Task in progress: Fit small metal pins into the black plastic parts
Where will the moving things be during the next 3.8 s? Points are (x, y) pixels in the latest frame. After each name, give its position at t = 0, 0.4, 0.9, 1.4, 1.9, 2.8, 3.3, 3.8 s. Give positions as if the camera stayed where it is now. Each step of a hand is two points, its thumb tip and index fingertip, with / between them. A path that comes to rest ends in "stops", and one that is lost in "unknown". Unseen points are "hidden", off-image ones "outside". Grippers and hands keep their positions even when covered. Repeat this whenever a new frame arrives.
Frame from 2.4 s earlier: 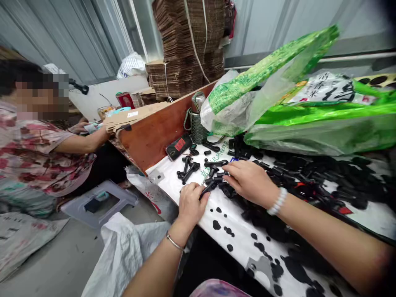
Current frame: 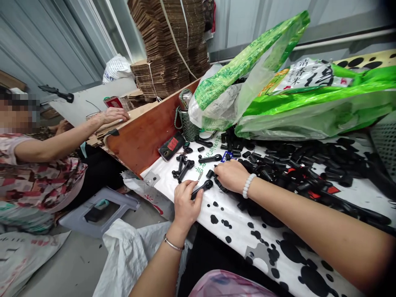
black plastic sleeve: hidden hidden (268, 203) (317, 251) (318, 268) (296, 264) (305, 267) (301, 267)
black plastic lever with ring end: hidden hidden outside outside outside (387, 174) outside hidden
left hand: (200, 190)/(198, 183) (200, 190)/(198, 183) (257, 209)/(253, 190) (319, 254)/(316, 242) (323, 280)/(333, 269) (311, 278)/(318, 264) (317, 280)/(325, 267) (318, 283)/(320, 266)
right hand: (217, 175)/(219, 179) (221, 180)/(218, 179) (294, 211)/(278, 202) (357, 272)/(354, 255) (374, 283)/(348, 263) (386, 179)/(389, 181) outside/(395, 218) (308, 185)/(307, 180)

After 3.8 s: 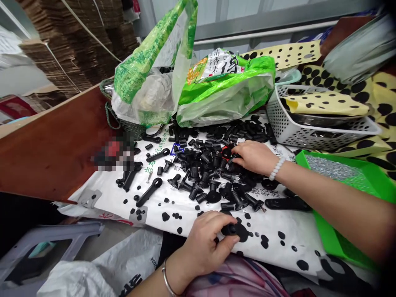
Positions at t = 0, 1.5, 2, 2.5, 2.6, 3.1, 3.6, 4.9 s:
black plastic sleeve: (230, 229) (178, 196) (176, 193) stops
left hand: (238, 238)/(239, 223) (184, 204)/(179, 190) (181, 205)/(176, 191) (300, 226)/(296, 191) (295, 222)/(291, 191) (234, 180)/(228, 166) (224, 173)/(221, 164) (244, 225)/(250, 224)
right hand: (234, 159)/(234, 154) (273, 169)/(267, 151) (287, 171)/(286, 165) (328, 158)/(323, 154) (329, 161)/(322, 156) (263, 163)/(261, 162) (234, 148)/(232, 151) (273, 238)/(260, 225)

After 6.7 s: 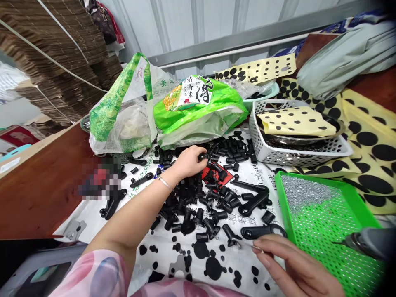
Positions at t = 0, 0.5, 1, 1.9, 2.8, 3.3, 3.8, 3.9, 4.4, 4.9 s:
small metal pin: (257, 248) (224, 226) (200, 238) (192, 240) (189, 244) (187, 247) hidden hidden hidden hidden
round flanged black plastic part: (202, 157) (205, 219) (195, 231) (180, 240) (177, 243) (183, 245) (182, 244) (182, 243) (182, 239) (179, 250)
left hand: (205, 162)/(206, 154) (208, 227)/(212, 200) (194, 236)/(199, 212) (188, 260)/(184, 215) (184, 268)/(182, 231) (179, 255)/(190, 230) (180, 239)/(189, 225) (180, 240)/(190, 228) (179, 238)/(190, 241) (178, 244)/(189, 243)
right hand: (264, 258)/(259, 248) (235, 238)/(229, 230) (206, 243)/(200, 238) (200, 245)/(205, 256) (190, 250)/(202, 261) (188, 248)/(193, 253) (182, 254)/(178, 226) (183, 254)/(178, 226) (183, 251)/(176, 228) (179, 262)/(171, 235)

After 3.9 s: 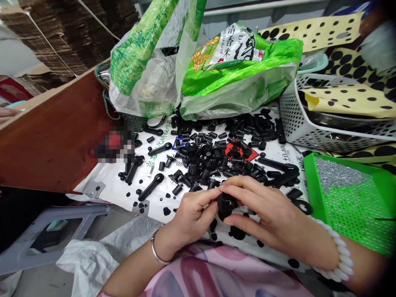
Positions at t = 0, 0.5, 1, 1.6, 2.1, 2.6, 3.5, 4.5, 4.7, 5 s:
black plastic sleeve: (178, 189) (178, 189) (178, 189) (178, 189) (178, 189) (178, 189) (204, 215) (208, 217) (208, 215) (206, 212)
round flanged black plastic part: (225, 205) (225, 202) (225, 211) (231, 213) (222, 214) (232, 206) (215, 212) (217, 219) (216, 217) (215, 212)
left hand: (220, 203)/(232, 193) (220, 202)/(230, 205) (220, 206)/(231, 206) (225, 209)/(231, 213) (218, 214)/(224, 211) (177, 194)/(176, 186) (205, 218)/(211, 210) (208, 222)/(218, 213) (208, 219)/(216, 210) (208, 215)/(215, 205)
right hand: (230, 215)/(222, 190) (227, 213)/(220, 191) (229, 221)/(223, 196) (237, 223)/(231, 192) (234, 217)/(226, 213) (241, 207)/(234, 206) (224, 211)/(219, 210) (223, 229)/(213, 211) (221, 232)/(216, 206) (218, 217)/(217, 208)

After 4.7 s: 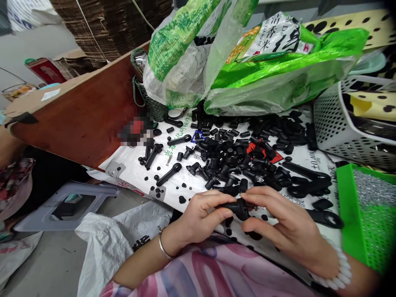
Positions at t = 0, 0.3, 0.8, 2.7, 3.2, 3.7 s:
left hand: (233, 210)/(239, 204) (232, 207)/(239, 198) (235, 207)/(241, 198) (170, 167)/(171, 159) (205, 182)/(207, 169) (207, 192)/(211, 186)
right hand: (248, 224)/(243, 198) (244, 210)/(241, 202) (245, 203)/(247, 208) unknown

